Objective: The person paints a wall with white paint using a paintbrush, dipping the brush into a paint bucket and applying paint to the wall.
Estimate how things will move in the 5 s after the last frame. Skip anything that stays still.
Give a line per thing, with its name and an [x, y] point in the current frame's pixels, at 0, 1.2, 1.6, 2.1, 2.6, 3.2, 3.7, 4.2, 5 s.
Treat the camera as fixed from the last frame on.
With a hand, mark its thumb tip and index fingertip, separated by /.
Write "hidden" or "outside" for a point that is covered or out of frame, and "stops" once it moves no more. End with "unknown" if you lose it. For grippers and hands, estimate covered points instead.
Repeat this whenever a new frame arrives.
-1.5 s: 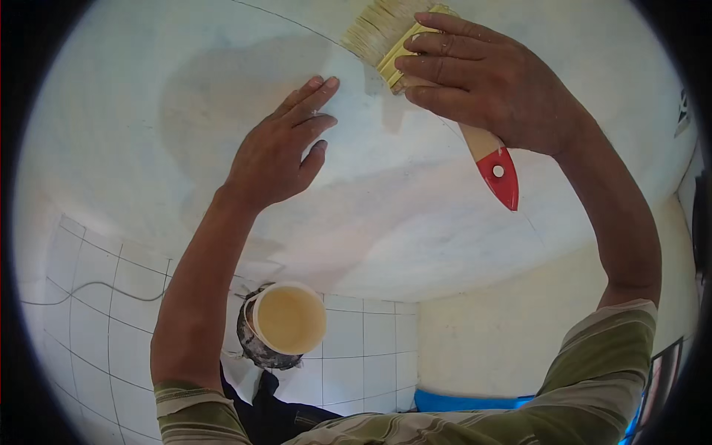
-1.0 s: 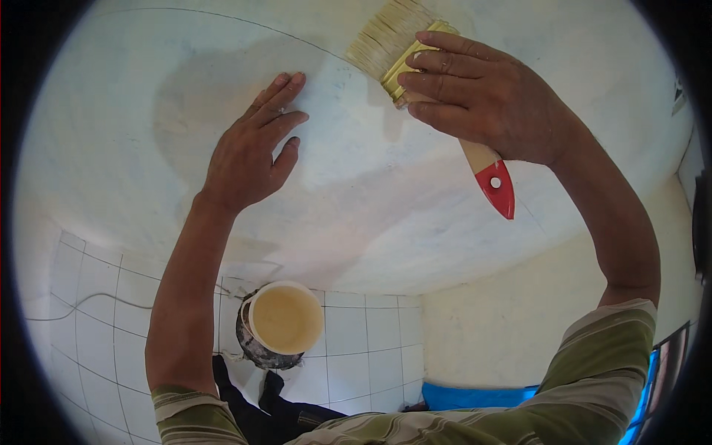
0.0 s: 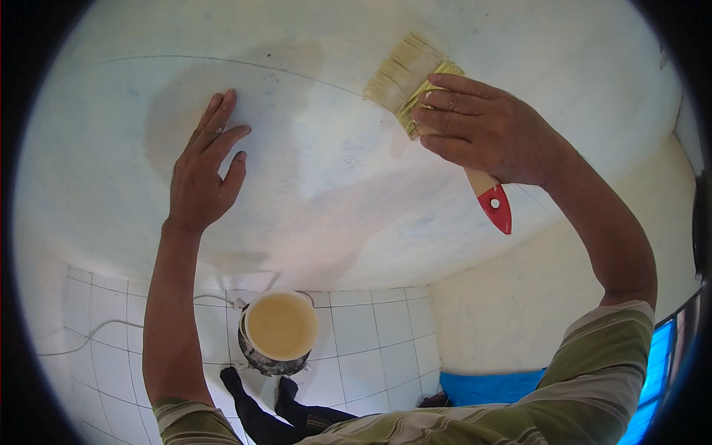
wide paintbrush with red-tipped wooden handle: [445, 125] [279, 313] [258, 327] [274, 316] [314, 319] [507, 106] [407, 23] [530, 138] [522, 100]
left hand: [232, 152]/[244, 131] [247, 320]/[241, 306] [245, 324]/[245, 312] [239, 335]/[239, 325] [226, 325]/[227, 314] [202, 320]/[199, 314] [224, 250]/[226, 230] [242, 164]/[244, 154] [267, 158]/[252, 162]
right hand: [447, 147]/[439, 139] [277, 320]/[278, 315] [258, 333]/[258, 326] [265, 326]/[271, 324] [324, 314]/[307, 303] [520, 119]/[527, 105] [389, 9]/outside [513, 110]/[531, 100] [514, 82]/[529, 69]

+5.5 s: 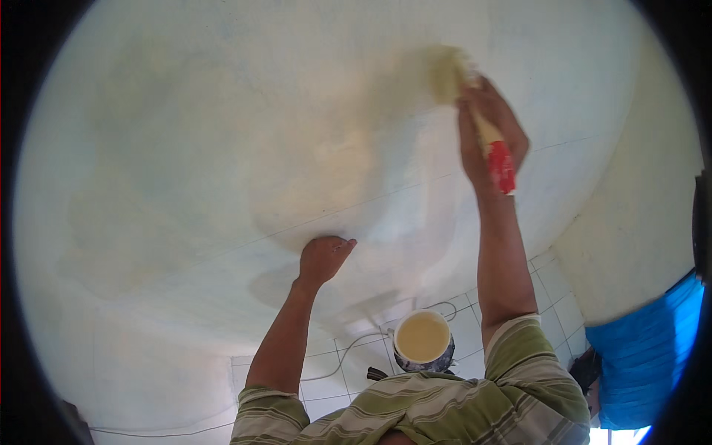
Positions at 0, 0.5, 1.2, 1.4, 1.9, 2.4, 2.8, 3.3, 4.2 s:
wide paintbrush with red-tipped wooden handle: [478, 113] [315, 152] [339, 256] [439, 262] [465, 322] [419, 339] [411, 344] [435, 331] [466, 81]
left hand: [354, 243]/[347, 251] [351, 246]/[343, 255] [344, 251]/[341, 243] [374, 307]/[366, 299] [402, 348]/[396, 350] [398, 344]/[391, 340] [398, 346]/[392, 341] [401, 341]/[393, 340] [378, 263]/[378, 242]
right hand: [463, 100]/[465, 87] [300, 149]/[292, 140] [318, 255]/[309, 242] [430, 261]/[429, 252] [460, 321]/[458, 318] [417, 343]/[414, 341] [409, 347]/[406, 345] [431, 332]/[429, 329] [473, 88]/[471, 57]

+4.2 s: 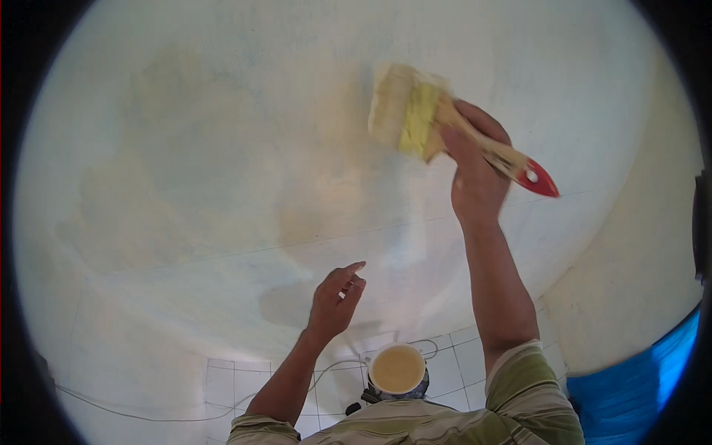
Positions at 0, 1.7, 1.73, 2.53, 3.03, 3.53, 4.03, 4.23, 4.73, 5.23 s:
wide paintbrush with red-tipped wooden handle: [451, 128] [462, 64] [420, 58] outside [481, 10] [280, 26] [191, 45] [224, 53] [360, 78] [404, 161]
left hand: [359, 285]/[362, 266] [229, 17]/[240, 3] [229, 19]/[241, 3] [190, 31]/[204, 8] [190, 27]/[209, 7] [160, 25]/[171, 8] [154, 38]/[169, 18] [153, 40]/[169, 18] [142, 38]/[158, 20] [148, 35]/[160, 15]
right hand: [455, 134]/[460, 106] [439, 55]/[442, 41] [407, 56]/[409, 41] [332, 6]/[332, 1] outside [256, 36]/[260, 25] [183, 68]/[191, 54] [213, 63]/[220, 53] [346, 79]/[350, 59] [394, 159]/[397, 142]

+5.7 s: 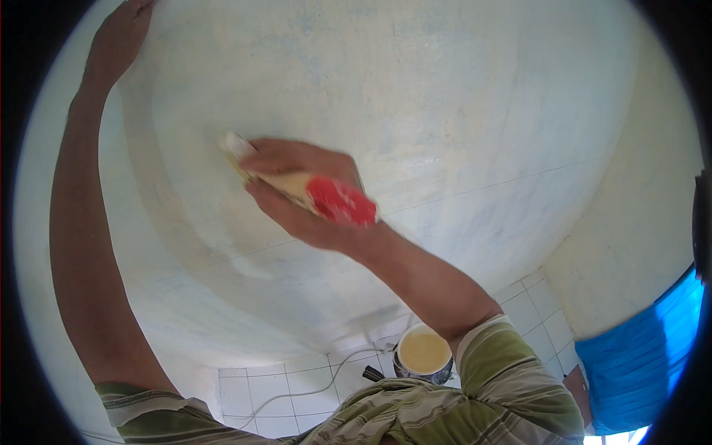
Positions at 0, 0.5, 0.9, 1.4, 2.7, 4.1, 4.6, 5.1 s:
wide paintbrush with red-tipped wooden handle: [289, 184] outside outside [190, 20] [427, 315] [418, 375] [419, 375] [471, 351]
white plastic paint bucket: [424, 350] [424, 350] [424, 350] [424, 350] [424, 350] [414, 350] [415, 352] [463, 333]
left hand: outside outside outside [144, 1]/outside [365, 341]/[347, 334] [382, 354]/[385, 360] [381, 356]/[386, 362] [436, 344]/[436, 350]
right hand: [267, 174]/[259, 157] outside outside [214, 21]/[212, 14] [424, 316]/[422, 313] [418, 380]/[428, 375] [421, 380]/[429, 374] [471, 356]/[474, 352]

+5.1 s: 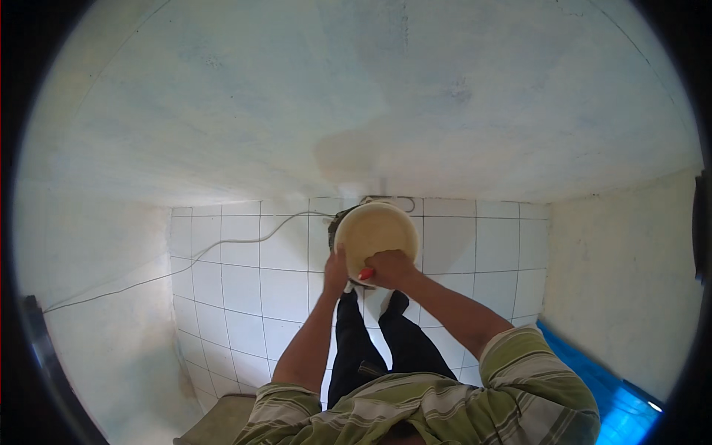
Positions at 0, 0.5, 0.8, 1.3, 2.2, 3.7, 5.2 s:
wide paintbrush with red-tipped wooden handle: [369, 270] [413, 245] [409, 241] [421, 234] [644, 86] hidden outside
white plastic paint bucket: [376, 244] [422, 235] [420, 236] [420, 235] [433, 236] stops
left hand: [338, 245]/[345, 249] [390, 242]/[385, 236] [390, 244]/[373, 232] [390, 243]/[372, 225] unknown
right hand: [365, 277]/[374, 271] [410, 248]/[410, 240] [401, 245]/[402, 241] [410, 233]/[415, 234] [655, 116]/[661, 90] unknown

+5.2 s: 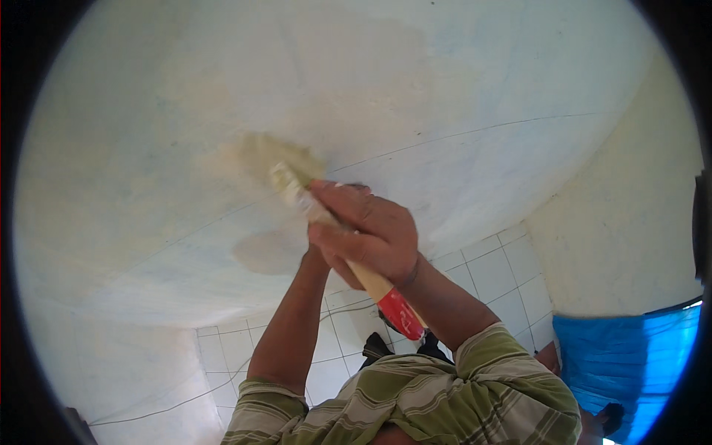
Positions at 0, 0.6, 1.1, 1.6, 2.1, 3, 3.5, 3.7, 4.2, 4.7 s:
wide paintbrush with red-tipped wooden handle: [334, 234] [500, 158] [553, 168] [548, 149] [488, 161] [228, 260] [396, 179] [456, 161] [540, 137] [573, 152]
left hand: [336, 183]/[352, 185] [345, 190]/[348, 196] [343, 190]/[348, 198] [341, 191]/[346, 198] [355, 195]/[358, 195] [354, 213]/[354, 208] [357, 201]/[361, 197] [354, 190]/[360, 191] [333, 189]/[342, 199] [336, 184]/[345, 194]
right hand: [327, 230]/[329, 217] [480, 146]/[492, 140] [529, 156]/[539, 150] [538, 142]/[543, 134] [470, 159]/[481, 146] [215, 262]/[207, 251] [377, 186]/[386, 172] [439, 164]/[455, 154] [525, 134]/[542, 129] [555, 139]/[567, 136]

